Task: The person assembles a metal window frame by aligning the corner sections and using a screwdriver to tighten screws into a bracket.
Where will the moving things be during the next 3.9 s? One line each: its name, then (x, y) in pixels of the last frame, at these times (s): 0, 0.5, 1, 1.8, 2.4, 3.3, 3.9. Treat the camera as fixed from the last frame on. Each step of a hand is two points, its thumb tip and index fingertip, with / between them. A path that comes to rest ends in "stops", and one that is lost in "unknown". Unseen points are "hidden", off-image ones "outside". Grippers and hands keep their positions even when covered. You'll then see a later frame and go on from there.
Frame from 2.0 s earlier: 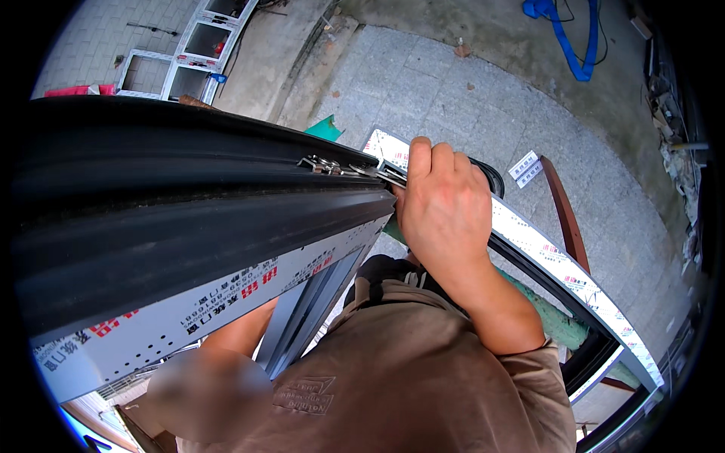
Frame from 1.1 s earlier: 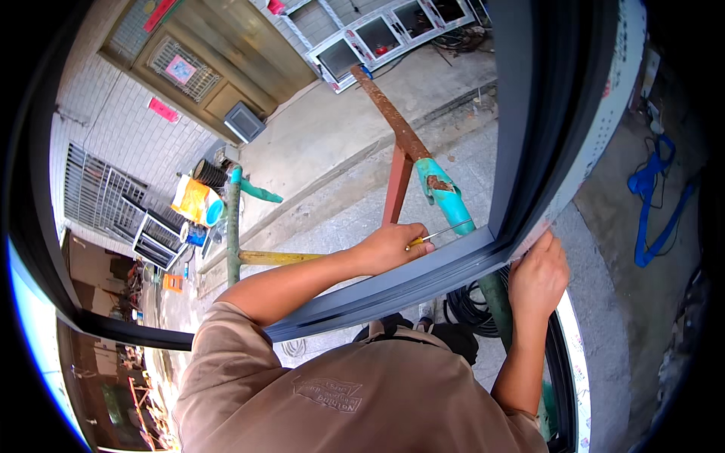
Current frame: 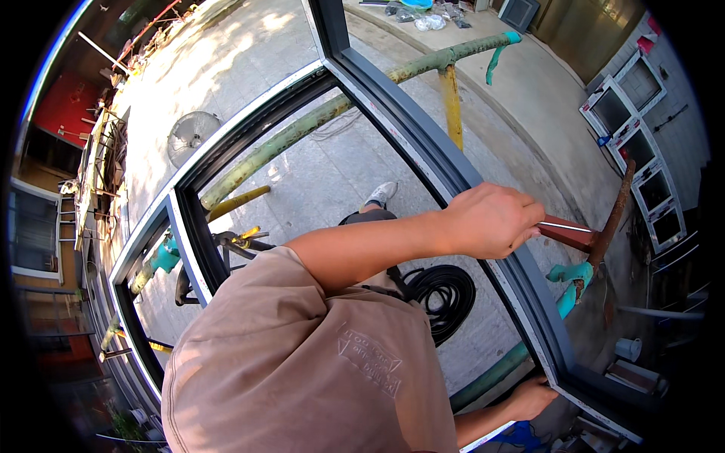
yellow-handled screwdriver: (555, 225) (562, 236) (372, 158) (311, 73) (323, 76) stops
dark metal window sash: (453, 181) (449, 171) (438, 147) stops
left hand: (533, 234)/(530, 223) (522, 247)/(545, 231) (344, 168)/(359, 170) (311, 80)/(321, 81) (325, 85)/(336, 83) stops

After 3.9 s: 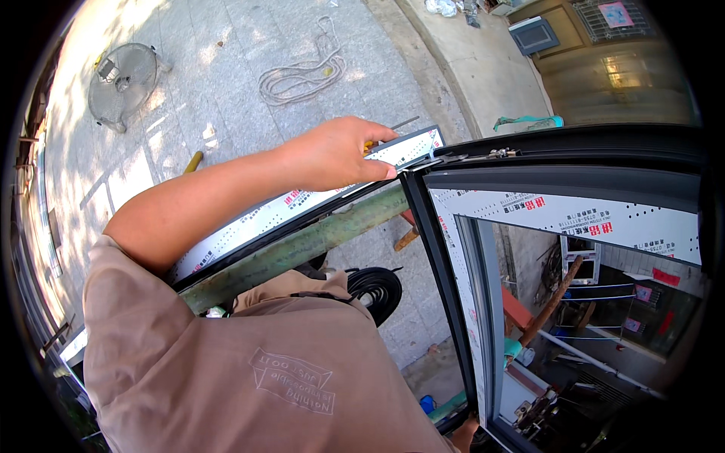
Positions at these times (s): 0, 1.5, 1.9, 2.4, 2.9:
yellow-handled screwdriver: (379, 138) (346, 131) hidden hidden hidden
left hand: (393, 172)/(396, 147) (364, 163)/(373, 132) (343, 113)/(346, 100) (357, 116)/(357, 96) (360, 118)/(356, 88)
right hand: (471, 401)/(463, 409) (451, 425)/(455, 434) (441, 417)/(459, 428) (447, 412)/(462, 424) (454, 412)/(460, 425)

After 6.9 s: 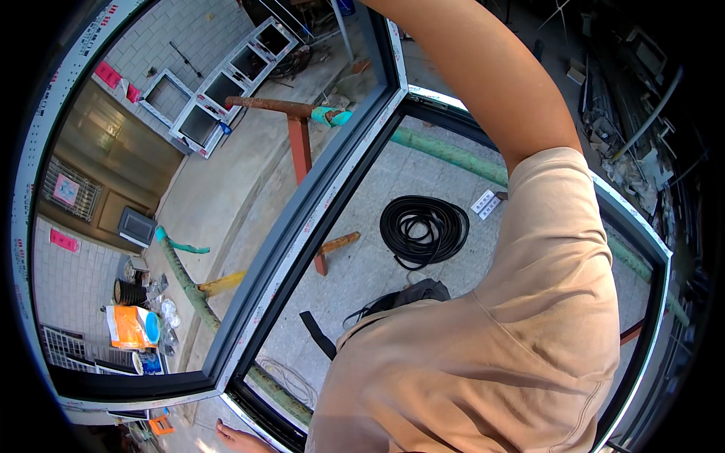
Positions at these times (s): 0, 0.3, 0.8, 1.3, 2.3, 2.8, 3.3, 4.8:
yellow-handled screwdriver: hidden (230, 424) (200, 274) (258, 153) hidden hidden hidden hidden
dark metal window sash: (289, 232) (291, 220) (291, 220) (291, 220) (239, 181) (220, 213) (219, 208) (333, 75)
left hand: (222, 423)/(219, 422) (251, 420)/(248, 418) (236, 295)/(232, 282) (265, 165)/(271, 167) (330, 134)/(327, 138) (294, 168)/(304, 156) (295, 177)/(306, 159) outside
right hand: outside (438, 44)/(447, 36) (442, 104)/(459, 118) (442, 113)/(457, 120) (446, 117)/(462, 120) (447, 118)/(465, 121) (447, 118)/(465, 121) (439, 112)/(454, 122)

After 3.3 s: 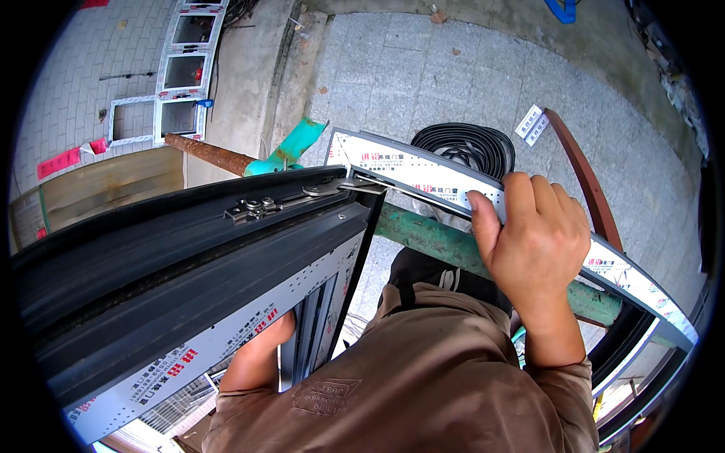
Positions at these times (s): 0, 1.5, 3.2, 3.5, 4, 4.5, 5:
yellow-handled screwdriver: hidden hidden hidden hidden (246, 414) (375, 272) (362, 251)
dark metal window sash: (227, 277) (209, 180) (271, 146) (283, 187) (236, 302) stops
right hand: (475, 197)/(513, 211) (456, 179)/(490, 187) (464, 187)/(485, 179) (474, 192)/(499, 161) (477, 200)/(507, 168) (452, 197)/(481, 174) (446, 208)/(473, 185)

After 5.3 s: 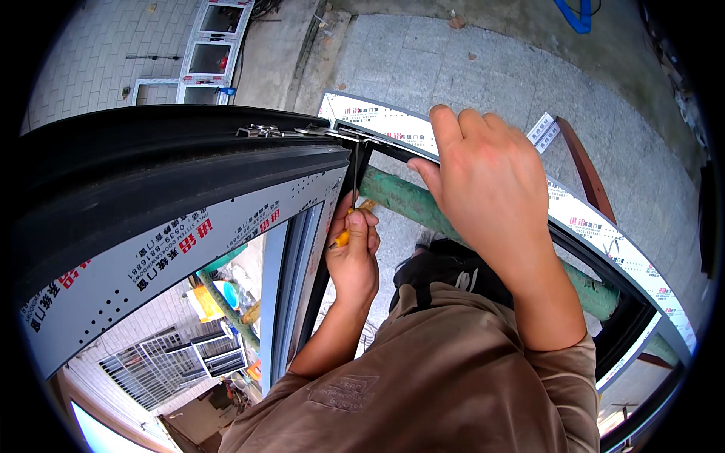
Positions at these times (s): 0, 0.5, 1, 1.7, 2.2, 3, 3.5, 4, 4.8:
yellow-handled screwdriver: (352, 211) (352, 212) (346, 214) (338, 216) (338, 209) (342, 216) (338, 228) (336, 235) (340, 220)
left hand: (354, 214)/(353, 191) (358, 216)/(350, 195) (352, 218)/(349, 200) (330, 256)/(334, 207) (325, 244)/(342, 206) (333, 255)/(344, 210) (343, 263)/(346, 222) (340, 266)/(337, 228) (334, 264)/(349, 221)

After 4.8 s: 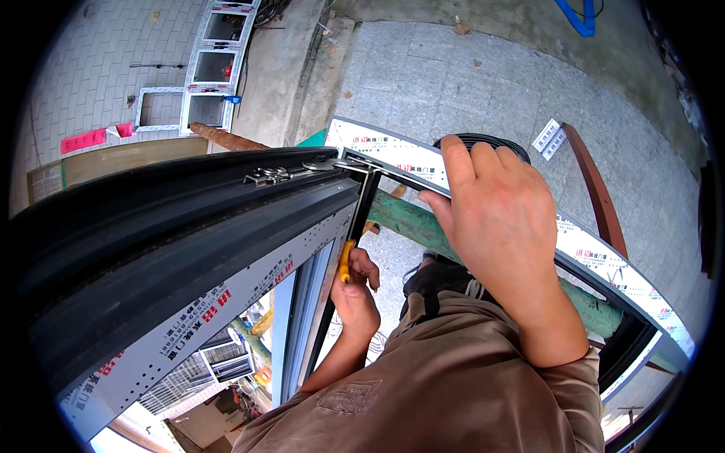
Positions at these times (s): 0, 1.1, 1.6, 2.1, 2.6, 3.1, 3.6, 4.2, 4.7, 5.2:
left hand: (344, 289)/(358, 243) (353, 253)/(359, 242) (353, 250)/(356, 238) (352, 250)/(350, 236) (349, 264)/(347, 241) (362, 264)/(351, 238) (337, 258)/(350, 235) stops

